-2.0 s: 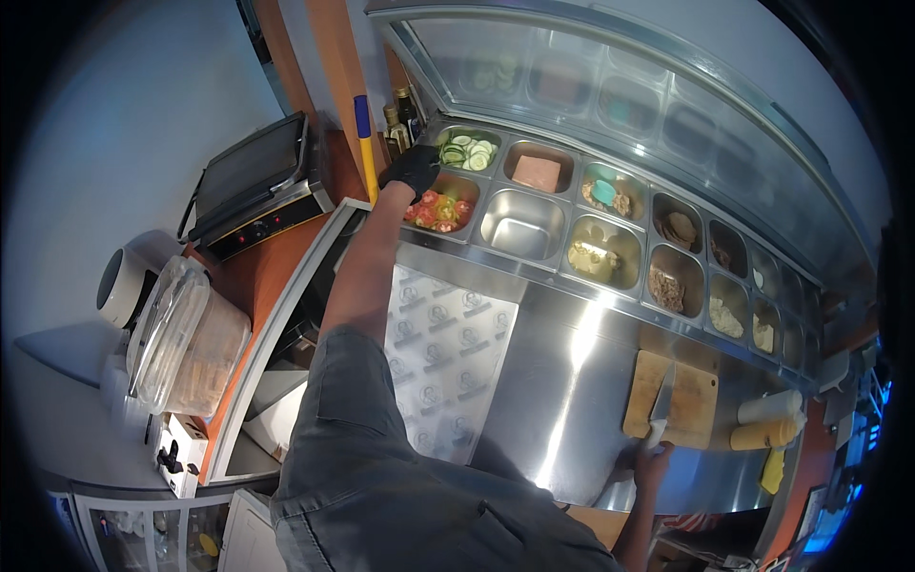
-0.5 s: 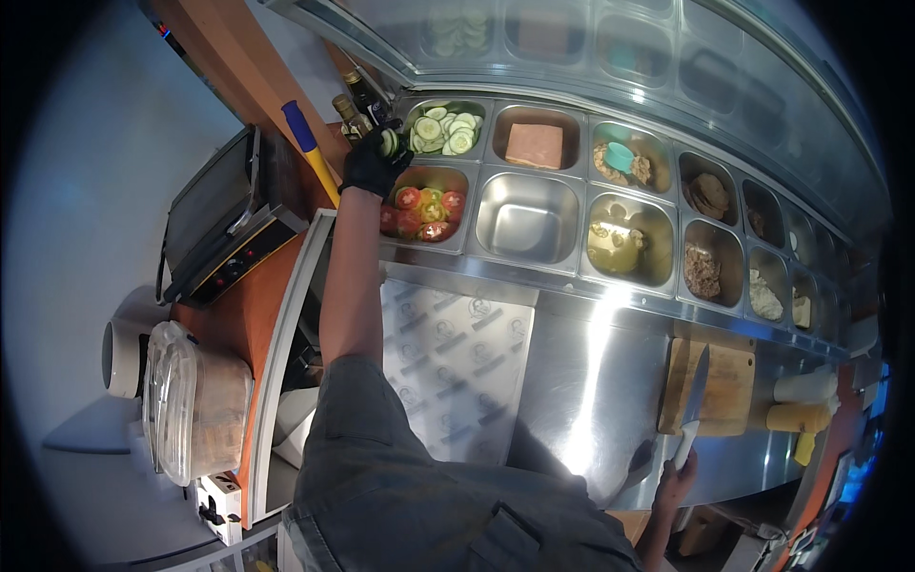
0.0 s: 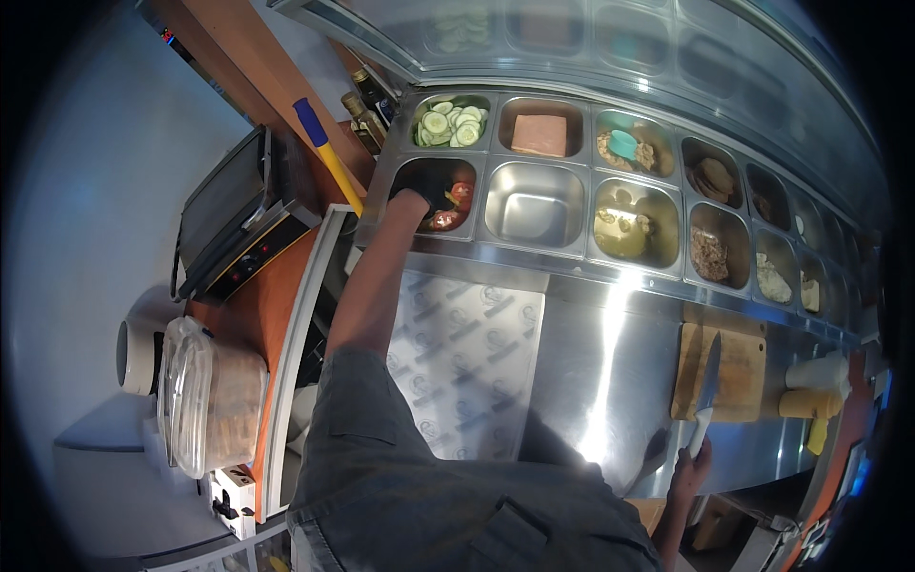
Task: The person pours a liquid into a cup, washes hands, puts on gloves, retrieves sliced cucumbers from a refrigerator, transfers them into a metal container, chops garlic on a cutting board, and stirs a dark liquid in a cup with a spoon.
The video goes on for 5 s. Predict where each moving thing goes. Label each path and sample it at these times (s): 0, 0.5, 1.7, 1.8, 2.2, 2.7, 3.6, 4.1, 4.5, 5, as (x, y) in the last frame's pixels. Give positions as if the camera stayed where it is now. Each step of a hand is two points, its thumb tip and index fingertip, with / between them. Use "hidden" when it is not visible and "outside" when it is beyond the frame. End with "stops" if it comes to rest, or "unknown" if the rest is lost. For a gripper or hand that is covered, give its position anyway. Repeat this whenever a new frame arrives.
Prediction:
white-handled kitchen knife: (706, 396) (717, 410) (736, 403) (736, 396) (735, 394) (734, 391) (731, 394) (727, 395) (725, 393) (739, 413)
handful of cucumber slices: (407, 151) (419, 169) (706, 376) (707, 376) (708, 375) (711, 376) (707, 378) (714, 379) (713, 375) (723, 382)
left hand: (445, 204)/(442, 189) (418, 156)/(427, 147) (705, 369)/(699, 365) (705, 370)/(698, 365) (702, 371)/(697, 367) (706, 369)/(703, 368) (702, 370)/(700, 369) (702, 369)/(701, 371) (699, 366)/(698, 367) (711, 366)/(713, 360)
right hand: (682, 455)/(695, 436) (691, 456)/(697, 444) (714, 428)/(720, 414) (714, 423)/(719, 408) (715, 421)/(722, 405) (714, 422)/(722, 405) (711, 419)/(719, 402) (705, 421)/(714, 404) (704, 415)/(713, 400) (715, 428)/(711, 418)

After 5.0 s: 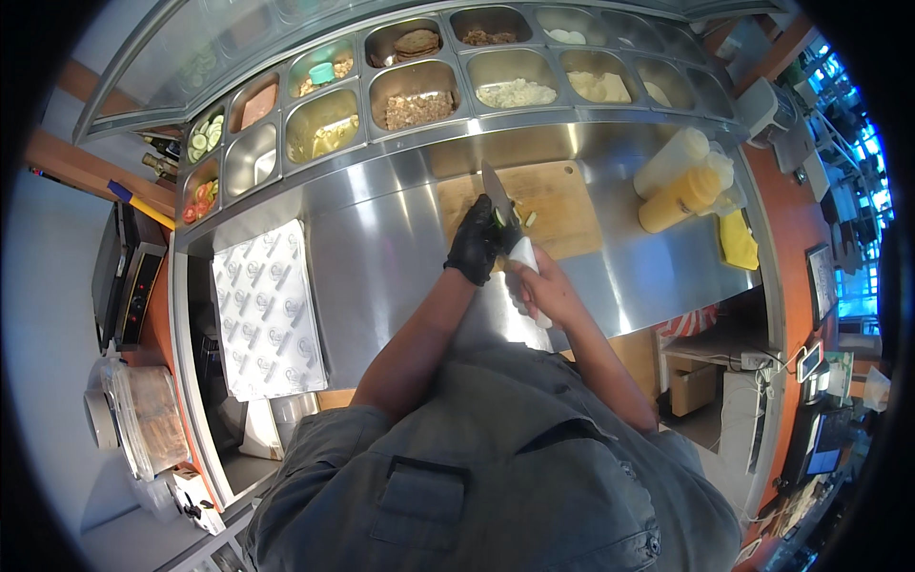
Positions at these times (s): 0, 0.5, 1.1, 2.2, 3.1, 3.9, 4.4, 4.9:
white-handled kitchen knife: (513, 233) (548, 218) (546, 236) (581, 236) (568, 228) stops
black microwave door: hidden hidden hidden hidden (219, 398) (222, 471) (215, 455) (235, 476)
left hand: (487, 206)/(496, 201) (479, 202)/(485, 199) (483, 213)/(484, 207) (420, 269)/(428, 272) (216, 346)/(212, 349) (286, 448)/(283, 450) (288, 461)/(283, 462) (297, 475)/(297, 477)
right hand: (517, 265)/(514, 258) (549, 258)/(551, 246) (558, 267)/(558, 241) (595, 272)/(592, 241) (446, 403)/(458, 378) (263, 394)/(263, 393) (211, 393)/(215, 393) (271, 418)/(272, 419)

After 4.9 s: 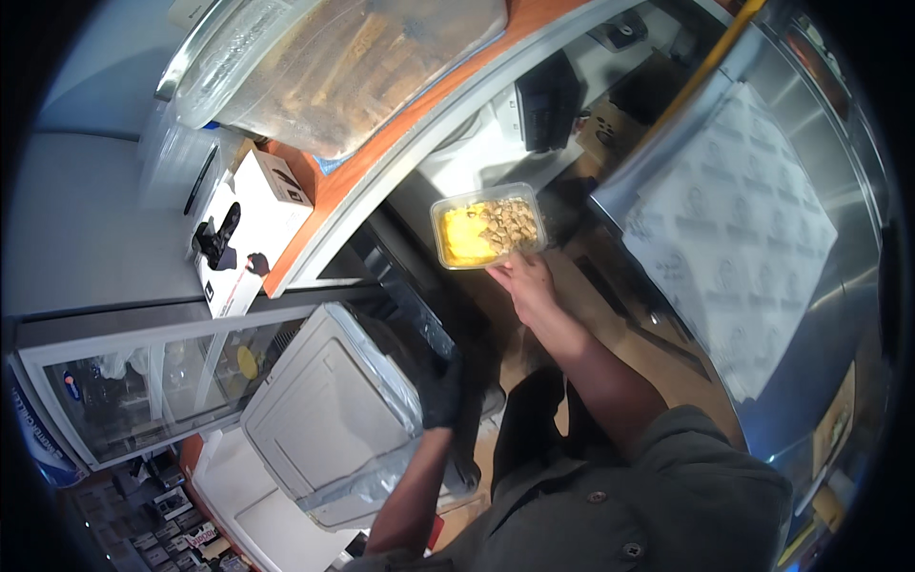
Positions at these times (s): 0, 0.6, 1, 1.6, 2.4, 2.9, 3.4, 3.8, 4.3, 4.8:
white-handled kitchen knife: (825, 463) (825, 463) (825, 463) (825, 463) (825, 463) (829, 457) (826, 454) (815, 463) (813, 455) (823, 442)
handful of cucumber slices: (836, 425) (836, 425) (836, 425) (836, 425) (836, 425) (836, 425) (836, 425) (836, 425) (831, 413) (838, 407)
clear plastic container of egg and meat: (489, 227) (772, 443) (798, 436) (803, 417) (803, 417) (803, 417) (797, 391) (816, 421) stops
black microwave door: (410, 300) (566, 249) stops
left hand: (457, 352)/(439, 342) (529, 313)/(522, 308) (588, 406)/(582, 409) (467, 258)/(482, 268) (487, 180)/(491, 179) (802, 352)/(801, 332) (789, 375)/(775, 367) (818, 448)/(833, 426) (833, 412)/(837, 398) (843, 381)/(844, 374)
right hand: (509, 249)/(501, 247) (756, 467)/(749, 455) (786, 447)/(779, 445) (782, 463)/(771, 462) (782, 478)/(775, 478) (803, 481)/(813, 477) (804, 478)/(819, 465) (802, 479)/(809, 468) (803, 464)/(809, 449) (808, 467)/(818, 444)

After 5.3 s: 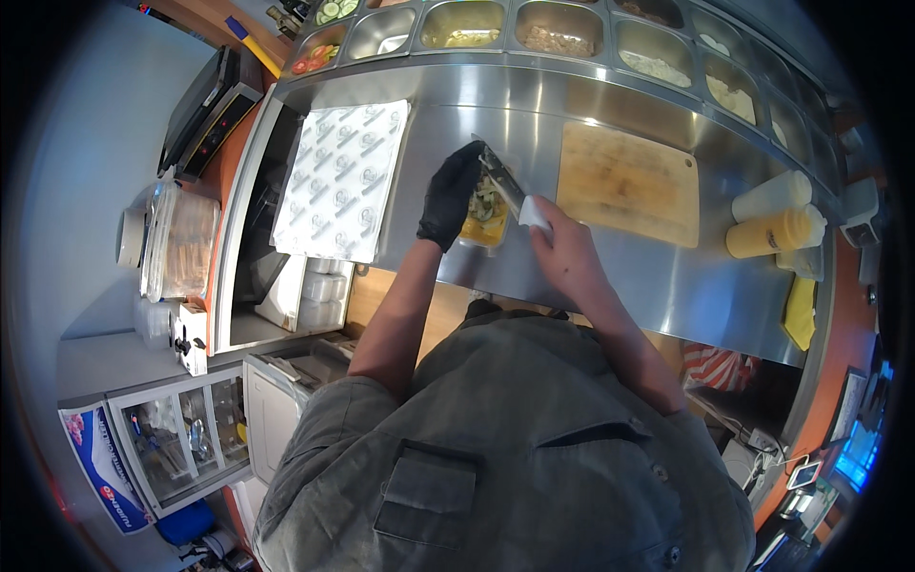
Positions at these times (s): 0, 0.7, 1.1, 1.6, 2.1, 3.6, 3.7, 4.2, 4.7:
white-handled kitchen knife: (518, 197) (531, 207) (527, 210) (575, 204) (621, 206) stops
black microwave door: (254, 277) (254, 277) (254, 277) (254, 277) hidden (233, 223) (251, 270) stops
left hand: (475, 167)/(478, 153) (476, 188)/(489, 173) (487, 209)/(496, 176) (470, 202)/(470, 178) (452, 206)/(455, 197) (279, 235)/(255, 228) (279, 259)/(265, 253) (302, 324)/(310, 319) (283, 371)/(292, 361)
right hand: (537, 228)/(540, 198) (547, 241)/(548, 216) (541, 245)/(542, 220) (587, 242)/(593, 208) (680, 234)/(690, 221) (304, 236)/(301, 232) (307, 242)/(304, 238) (299, 310)/(294, 307) (157, 314)/(154, 312)

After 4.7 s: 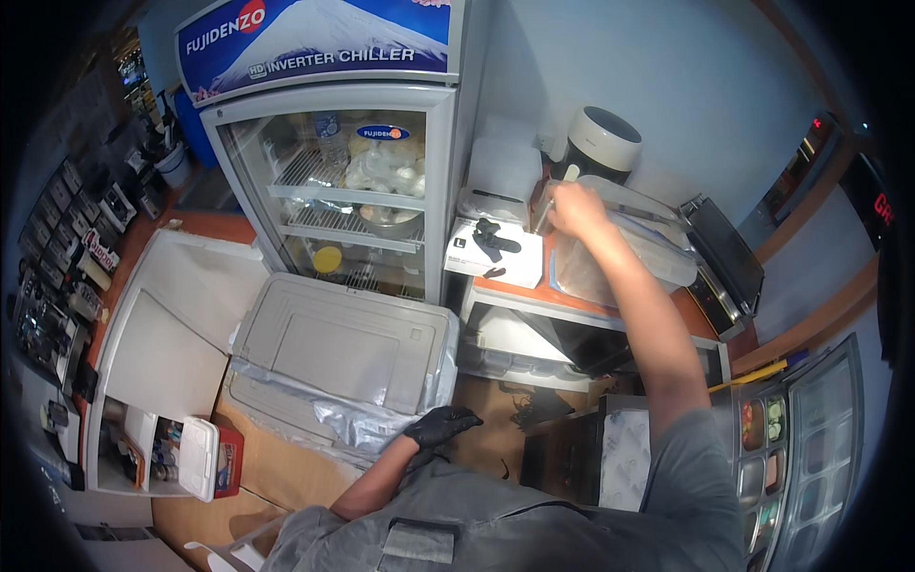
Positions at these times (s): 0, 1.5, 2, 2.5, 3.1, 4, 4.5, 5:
metal seasoning shaker: (550, 204) outside outside outside outside hidden hidden hidden
left hand: (473, 423)/(476, 420) (518, 466)/(522, 466) (520, 496)/(525, 496) (530, 506)/(533, 507) (527, 515)/(529, 516) (541, 509)/(538, 508) (513, 524)/(510, 519) (342, 468)/(337, 473)
right hand: (555, 216)/(553, 206) outside outside outside outside unknown

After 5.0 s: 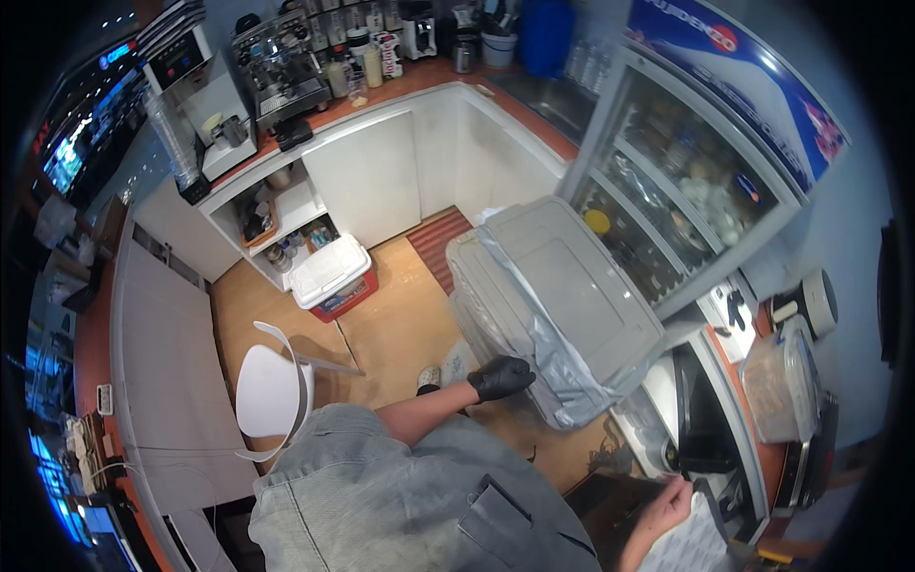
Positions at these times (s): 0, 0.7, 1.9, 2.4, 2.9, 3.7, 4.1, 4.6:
small metal espresso cup with handle: hidden hidden hidden (363, 67) (375, 71) (361, 72) (313, 90) hidden
left hand: (531, 381)/(517, 381) (289, 318)/(300, 321) (284, 258)/(292, 263) (288, 248)/(295, 253) (289, 250)/(297, 256) (297, 268)/(304, 274) (294, 260)/(302, 264) (291, 256)/(290, 259)
right hand: (675, 489)/(665, 493) (357, 219)/(355, 217) (315, 97)/(313, 99) (373, 66)/(371, 71) (383, 68)/(386, 73) (365, 75)/(372, 77) (322, 95)/(319, 98) (313, 93)/(316, 95)

